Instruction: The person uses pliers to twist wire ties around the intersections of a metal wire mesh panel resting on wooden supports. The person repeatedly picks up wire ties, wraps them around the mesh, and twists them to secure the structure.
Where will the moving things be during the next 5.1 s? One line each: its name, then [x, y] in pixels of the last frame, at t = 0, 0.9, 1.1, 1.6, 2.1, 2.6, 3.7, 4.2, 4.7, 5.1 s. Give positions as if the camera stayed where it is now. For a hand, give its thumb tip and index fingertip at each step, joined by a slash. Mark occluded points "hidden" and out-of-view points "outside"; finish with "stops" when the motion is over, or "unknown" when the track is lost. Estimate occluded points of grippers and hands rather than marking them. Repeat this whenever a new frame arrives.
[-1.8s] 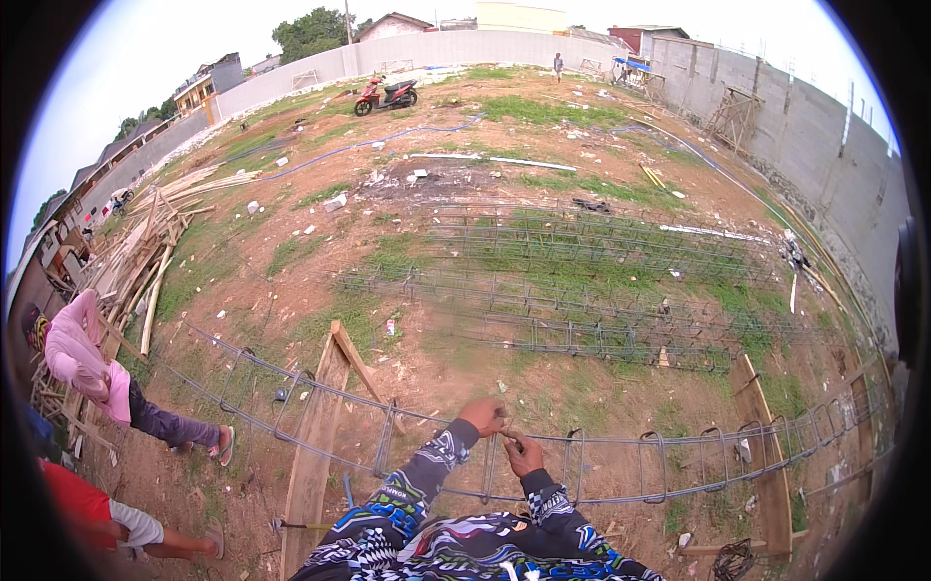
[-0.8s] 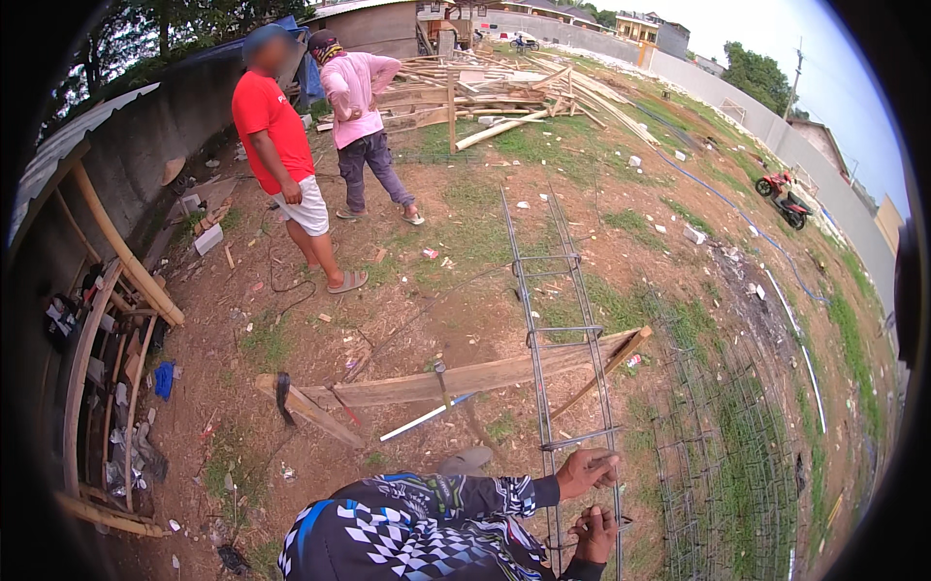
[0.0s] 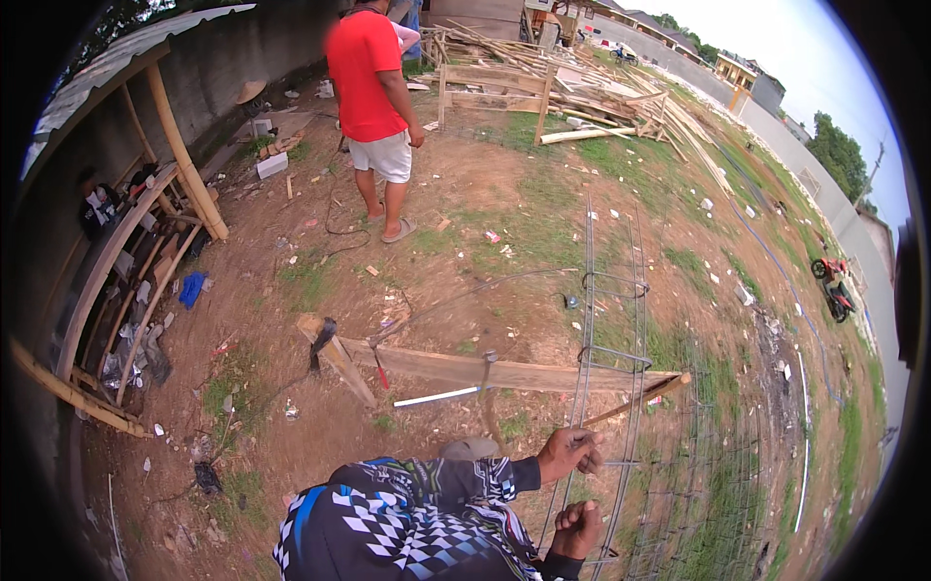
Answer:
thin wire tie: [589, 487] [606, 541] [607, 540] [600, 546] [608, 547] [603, 554] [607, 554] [613, 558] [632, 554] [620, 560]
left hand: [598, 437]/[601, 447] [618, 515]/[612, 512] [618, 527]/[621, 519] [606, 539]/[611, 533] [622, 536]/[619, 530] [612, 552]/[614, 546] [618, 554]/[616, 548] [616, 565]/[619, 558] [630, 548]/[626, 542] [625, 557]/[623, 550]
right hand: [592, 503]/[584, 515] [593, 556]/[582, 562] [587, 552]/[574, 562] [587, 551]/[573, 564] [593, 557]/[576, 564] [588, 553]/[581, 560] [585, 544]/[581, 553] [595, 544]/[594, 550] [631, 558]/[624, 573] [608, 566]/[602, 572]

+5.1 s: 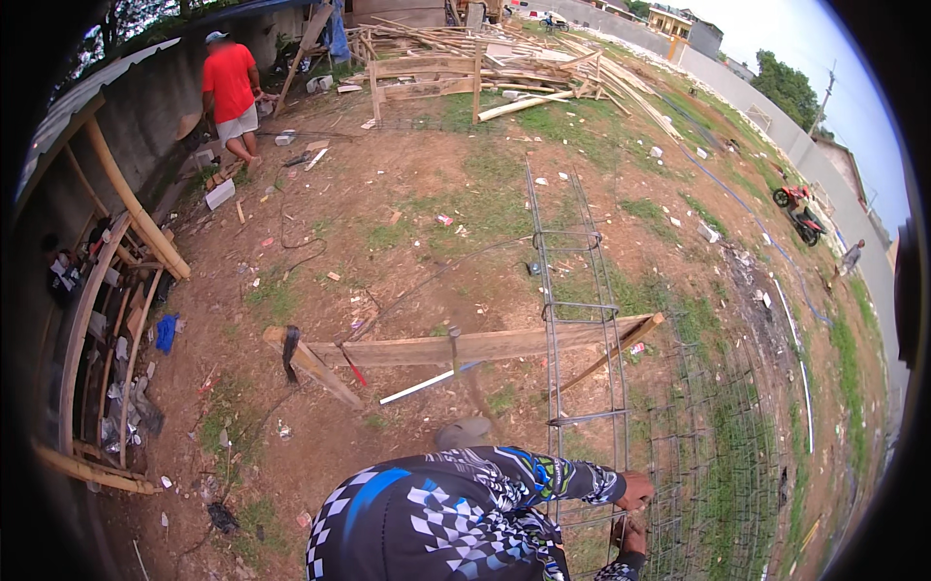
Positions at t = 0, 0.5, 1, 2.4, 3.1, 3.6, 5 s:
thin wire tie: [634, 513] hidden hidden [615, 507] [625, 510] [624, 511] [615, 519]
left hand: [638, 508]/[635, 502] [627, 509]/[630, 504] [627, 511]/[633, 503] [606, 515]/[615, 510] [620, 516]/[637, 499] [620, 515]/[638, 498] [683, 415]/[692, 392]
right hand: [625, 520]/[620, 528] [643, 521]/[646, 520] [620, 519]/[621, 516] [613, 519]/[624, 511] [628, 517]/[637, 512] [626, 526]/[629, 512] [626, 511]/[627, 523]

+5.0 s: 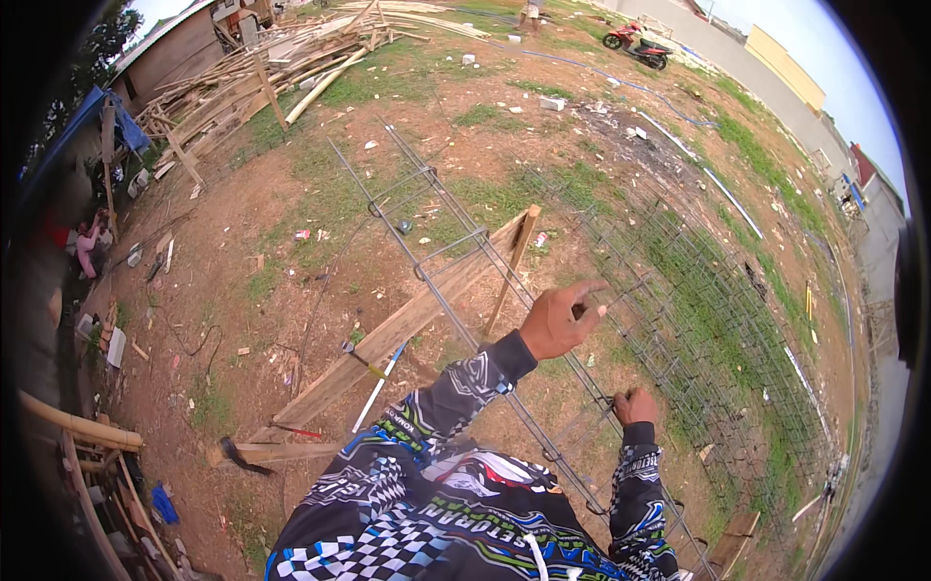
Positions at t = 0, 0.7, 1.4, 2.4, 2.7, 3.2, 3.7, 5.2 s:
green-handled pliers: [364, 360] [341, 346] [642, 433] [643, 362] [644, 369] [648, 369] [655, 382] [660, 375]
thin wire tie: [610, 404] [620, 402] [634, 400] [611, 390] [612, 394] [617, 397] [612, 393] hidden
left hand: [599, 296]/[596, 266] [353, 346]/[338, 335] [606, 465]/[626, 445] [593, 408]/[599, 391] [595, 407]/[604, 384] [592, 409]/[607, 388] [590, 391]/[614, 382] [600, 397]/[630, 364]
right hand: [614, 393]/[624, 401] [639, 387]/[638, 398] [676, 427]/[669, 403] [648, 365]/[669, 329] [649, 368]/[671, 339] [660, 361]/[668, 348] [687, 375]/[671, 363] [685, 361]/[669, 361]

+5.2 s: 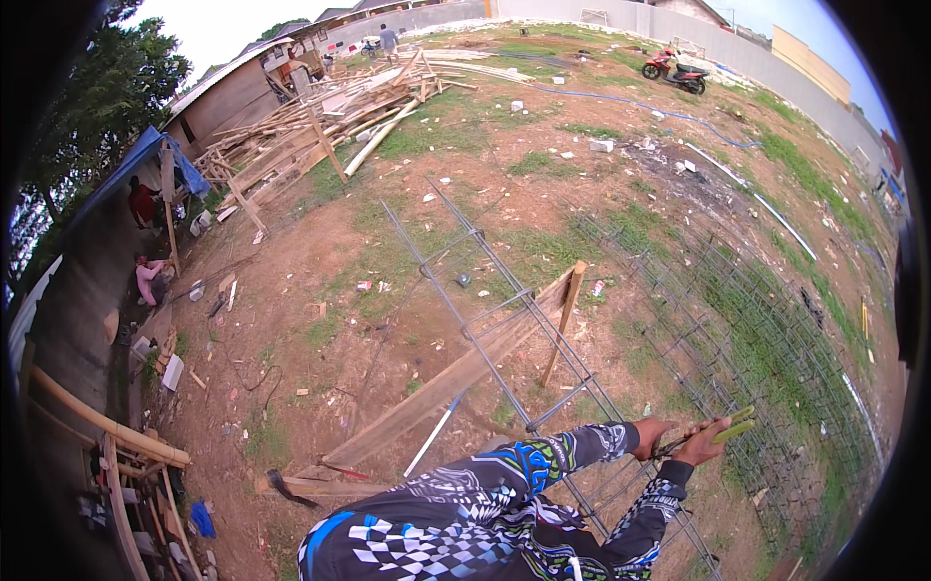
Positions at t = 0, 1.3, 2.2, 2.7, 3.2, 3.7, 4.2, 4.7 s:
green-handled pliers: [704, 433] [670, 482] [737, 407] [746, 437] [744, 437] [742, 436] [748, 409] [728, 434]
left hand: [644, 456]/[676, 422] [688, 544]/[694, 534] [739, 436]/[742, 420] [762, 451]/[746, 437] [742, 450]/[714, 447] [763, 443]/[744, 436] [767, 445]/[747, 422] [768, 430]/[738, 440]
right hand: [728, 418]/[713, 418] [682, 458]/[689, 453] [701, 420]/[708, 413] [700, 434]/[707, 427] [684, 415]/[692, 408] [692, 427]/[700, 420] [699, 424]/[703, 417] [692, 427]/[698, 412]

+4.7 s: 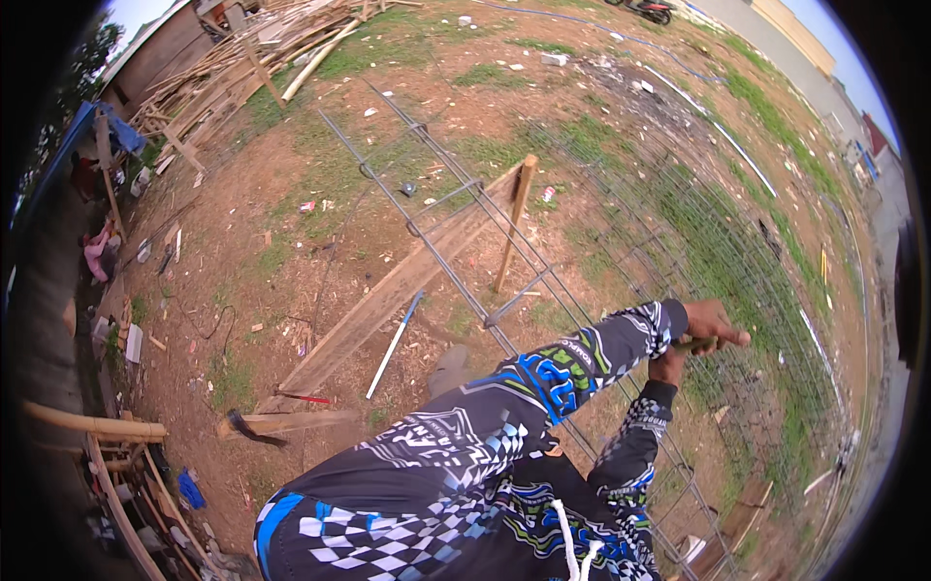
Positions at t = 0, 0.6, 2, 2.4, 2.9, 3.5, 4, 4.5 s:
green-handled pliers: [698, 341] [676, 339] [646, 349] [542, 342] [377, 300] [356, 313] stops
left hand: [743, 339]/[711, 347] [731, 349]/[712, 339] [624, 234]/[633, 246] [477, 277]/[502, 288] [341, 396]/[346, 394] [243, 423]/[237, 421] [239, 425]/[242, 425] [209, 421]/[216, 416]
right hand: [660, 332]/[665, 318] [649, 324]/[657, 313] [669, 342]/[658, 321] [570, 369]/[563, 356] [389, 297]/[389, 294] [296, 355]/[296, 342] [239, 425]/[239, 411] [246, 422]/[241, 409]

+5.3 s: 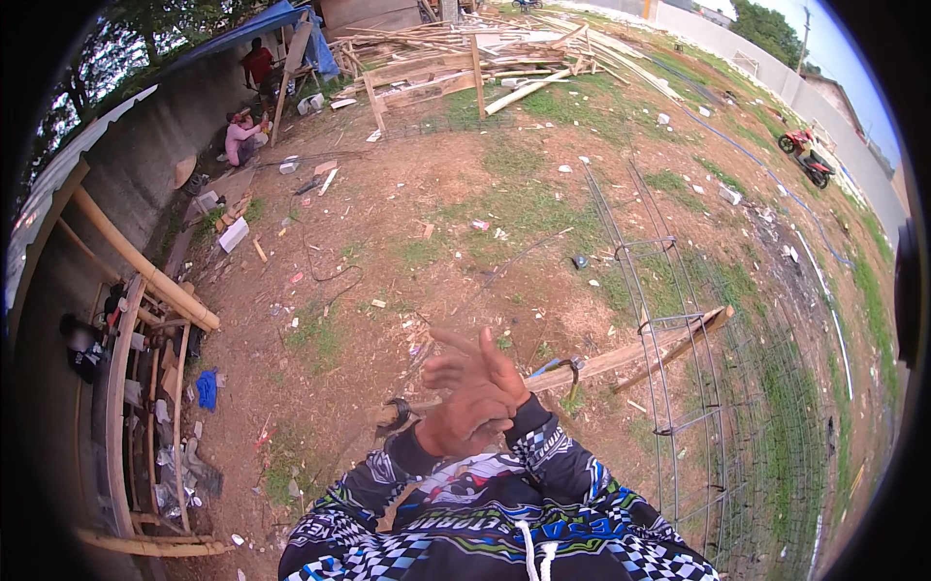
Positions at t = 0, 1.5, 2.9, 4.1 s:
thin wire tie: [454, 353] [449, 364] [393, 385] [342, 441]
left hand: [507, 425]/[504, 414] [422, 334]/[432, 326] [288, 365]/[294, 355] [232, 425]/[232, 412]
right hand: [477, 330]/[434, 338] [475, 384]/[468, 387] [527, 374]/[520, 384] [476, 455]/[488, 457]

